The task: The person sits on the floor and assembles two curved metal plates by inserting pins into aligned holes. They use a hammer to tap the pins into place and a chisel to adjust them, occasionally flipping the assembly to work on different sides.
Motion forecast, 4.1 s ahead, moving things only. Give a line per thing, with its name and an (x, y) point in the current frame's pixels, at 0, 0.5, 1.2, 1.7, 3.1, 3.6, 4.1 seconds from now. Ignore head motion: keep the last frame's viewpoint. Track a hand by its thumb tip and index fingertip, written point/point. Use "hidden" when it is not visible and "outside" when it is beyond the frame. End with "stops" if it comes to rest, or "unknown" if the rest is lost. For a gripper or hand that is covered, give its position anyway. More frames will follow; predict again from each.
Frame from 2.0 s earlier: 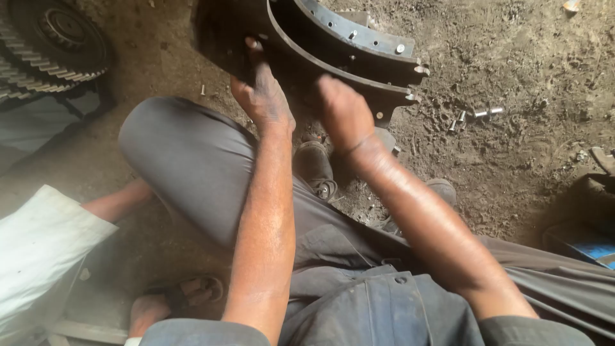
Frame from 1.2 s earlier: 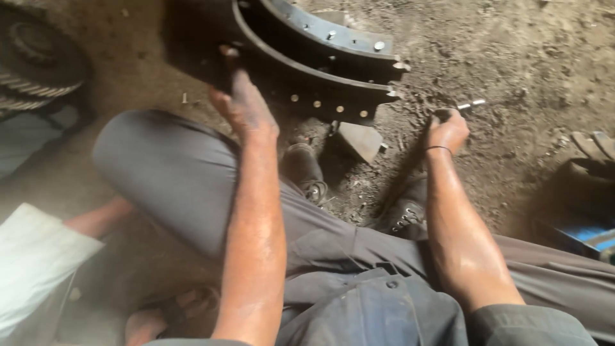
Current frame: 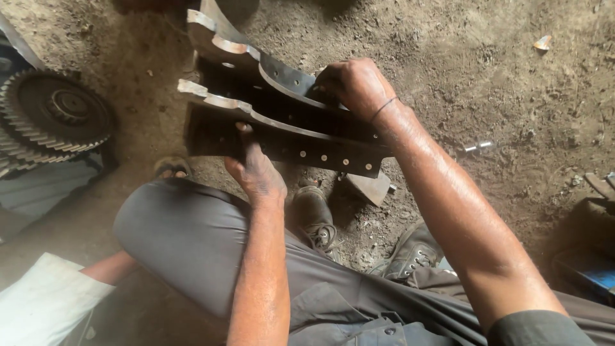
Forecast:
curved metal brake shoe with green lining: (283, 111) (290, 115) (292, 113) (271, 94) (290, 111) (289, 113) (305, 118)
small silver rivet: hidden hidden (329, 95) (324, 78) (319, 95) (319, 94) (334, 104)
small silver rivet: (471, 148) hidden hidden hidden (372, 93) (375, 97) (378, 100)
left hand: (245, 128)/(242, 116) (248, 132)/(247, 120) (251, 131)/(240, 124) (241, 121)/(220, 134) (245, 128)/(238, 112) (246, 130)/(239, 115) (250, 148)/(240, 132)
right hand: (320, 85)/(319, 82) (315, 97)/(311, 86) (428, 58)/(434, 48) (470, 134)/(480, 122) (372, 95)/(365, 86) (366, 99)/(368, 80) (419, 110)/(410, 93)

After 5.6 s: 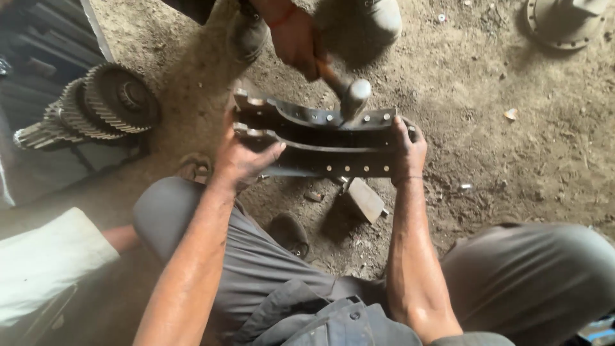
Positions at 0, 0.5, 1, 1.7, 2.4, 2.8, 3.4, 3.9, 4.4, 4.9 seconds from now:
curved metal brake shoe with green lining: (317, 139) (314, 135) (315, 134) (314, 132) (315, 132) (316, 131) (364, 145) (375, 159) (350, 197) (343, 227)
small silver rivet: (330, 117) (325, 115) (327, 114) (326, 113) (327, 113) (327, 112) (351, 120) (332, 139) (308, 164) (318, 188)
small silver rivet: (366, 118) (363, 116) (364, 115) (364, 114) (364, 113) (365, 113) (378, 88) hidden hidden hidden
left hand: (282, 148)/(251, 97) (281, 140)/(259, 103) (281, 137)/(247, 92) (280, 137)/(255, 100) (279, 137)/(249, 95) (283, 137)/(251, 94) (363, 240)/(328, 205) (378, 125)/(356, 140) (289, 131)/(322, 123) (311, 146)/(355, 152)
right hand: (398, 119)/(397, 117) (399, 118)/(391, 125) (398, 117)/(391, 125) (400, 116)/(391, 125) (400, 117)/(391, 126) (399, 115)/(389, 125) (384, 155)/(377, 146) (392, 153)/(402, 139) (388, 163)/(414, 124) (395, 175)/(398, 153)

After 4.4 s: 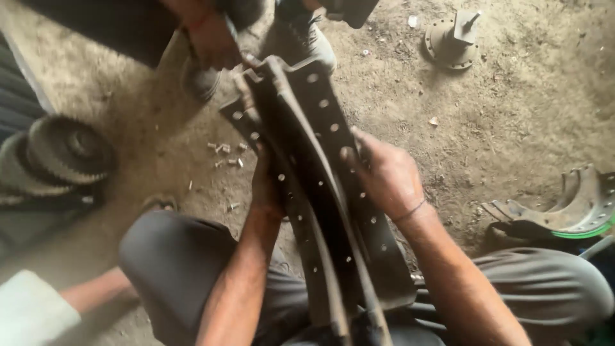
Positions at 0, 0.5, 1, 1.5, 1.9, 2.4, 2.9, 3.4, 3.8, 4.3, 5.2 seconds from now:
curved metal brake shoe with green lining: (322, 197) (321, 223) (316, 224) (321, 226) (331, 227) (330, 227) (329, 223) (300, 219) (288, 228) (297, 229) (304, 212)
small silver rivet: (282, 177) (294, 196) (287, 194) (294, 198) (302, 198) (302, 199) (300, 195) hidden hidden hidden hidden
small silver rivet: hidden hidden (266, 156) (283, 157) (295, 156) (295, 157) (292, 155) hidden hidden hidden (247, 182)
left hand: (260, 153)/(286, 144) (281, 163)/(318, 162) (282, 160)/(322, 160) (281, 161)/(323, 157) (292, 164)/(327, 163) (291, 163)/(331, 166) (294, 164)/(326, 167) (276, 187)/(293, 188) (256, 180)/(274, 176) (253, 182)/(268, 177) (267, 186)/(283, 183)
right hand: (346, 160)/(357, 127) (352, 166)/(351, 152) (343, 178)/(333, 164) (390, 158)/(399, 151) (382, 166)/(373, 157) (381, 168)/(372, 159) (364, 184)/(364, 165) (327, 150)/(309, 152) (301, 128)/(300, 123) (291, 165)/(303, 143) (301, 161)/(298, 165)

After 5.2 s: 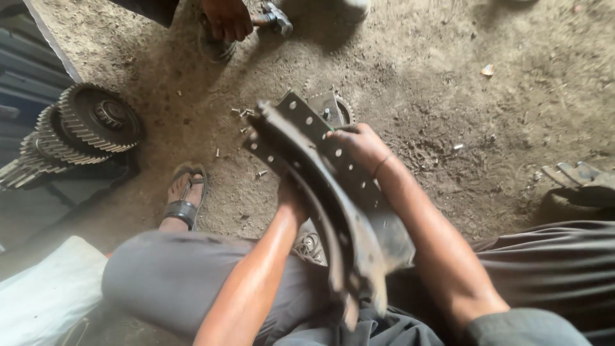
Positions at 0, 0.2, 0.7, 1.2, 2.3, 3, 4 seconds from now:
curved metal brake shoe with green lining: (332, 192) (337, 180) (335, 169) (335, 171) (368, 140) stops
small silver rivet: (270, 159) (278, 148) (277, 146) (275, 149) (306, 180) stops
left hand: (292, 162)/(309, 159) (291, 152)/(307, 150) (288, 151)/(305, 148) (281, 146)/(300, 147) (257, 165)/(261, 164) (266, 149)/(280, 155) (268, 148)/(280, 154)
right hand: (330, 136)/(327, 140) (332, 124)/(333, 126) (330, 125)/(334, 123) (326, 124)/(327, 124) (415, 119)/(438, 93) (415, 122)/(435, 96) (414, 123)/(434, 99)

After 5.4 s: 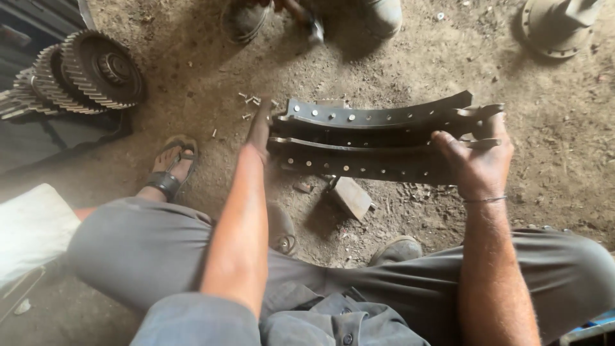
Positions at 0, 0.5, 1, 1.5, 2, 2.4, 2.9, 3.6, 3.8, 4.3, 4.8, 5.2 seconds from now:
curved metal brake shoe with green lining: (377, 140) (376, 138) (377, 141) (379, 146) (384, 137) (386, 132) (393, 125) (396, 125) (394, 127) (394, 126) (396, 129) (394, 124)
small silver rivet: (346, 167) (346, 167) (343, 168) (348, 173) (352, 162) (352, 156) (352, 144) stops
small silver rivet: (308, 163) (308, 162) (306, 161) (312, 169) (316, 158) (316, 152) (317, 140) stops
left hand: (266, 99)/(282, 104) (303, 112)/(305, 115) (310, 117)/(314, 99) (319, 111)/(314, 108) (287, 104)/(290, 106) (289, 109)/(294, 111) (306, 111)/(312, 113) (293, 108)/(301, 111) stops

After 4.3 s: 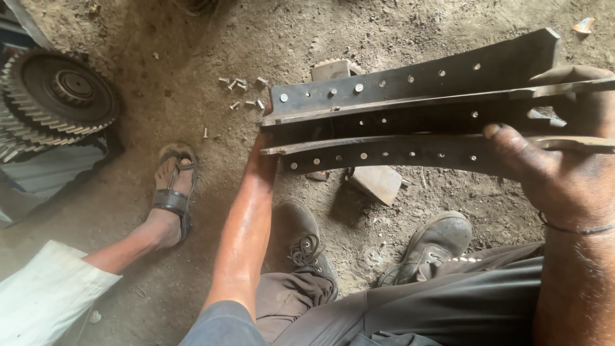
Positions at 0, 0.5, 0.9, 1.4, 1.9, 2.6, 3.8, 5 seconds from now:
curved metal brake shoe with green lining: (420, 117) (424, 119) (420, 114) (419, 121) (448, 130) (443, 99) (442, 98) (416, 109)
small silver rivet: (363, 156) (366, 156) (364, 152) (368, 160) (400, 174) (393, 148) (399, 144) (377, 161)
small silver rivet: (316, 161) (319, 161) (317, 158) (320, 166) (347, 180) (341, 155) (350, 152) (325, 168)
small silver rivet: hidden hidden hidden (310, 99) (338, 111) (329, 84) (336, 88) (312, 101)
left hand: (290, 93)/(302, 93) (288, 92)/(301, 92) (286, 99)/(300, 98) (280, 101)/(293, 98) (304, 115)/(319, 110) (292, 90)/(311, 85) (312, 151)/(309, 143) (290, 146)/(317, 130)
right hand: (493, 124)/(546, 86) (497, 126)/(544, 89) (496, 127)/(545, 88) (494, 119)/(539, 83) (562, 133)/outside (541, 89)/(608, 36) (532, 84)/(600, 40) (525, 77)/(566, 33)

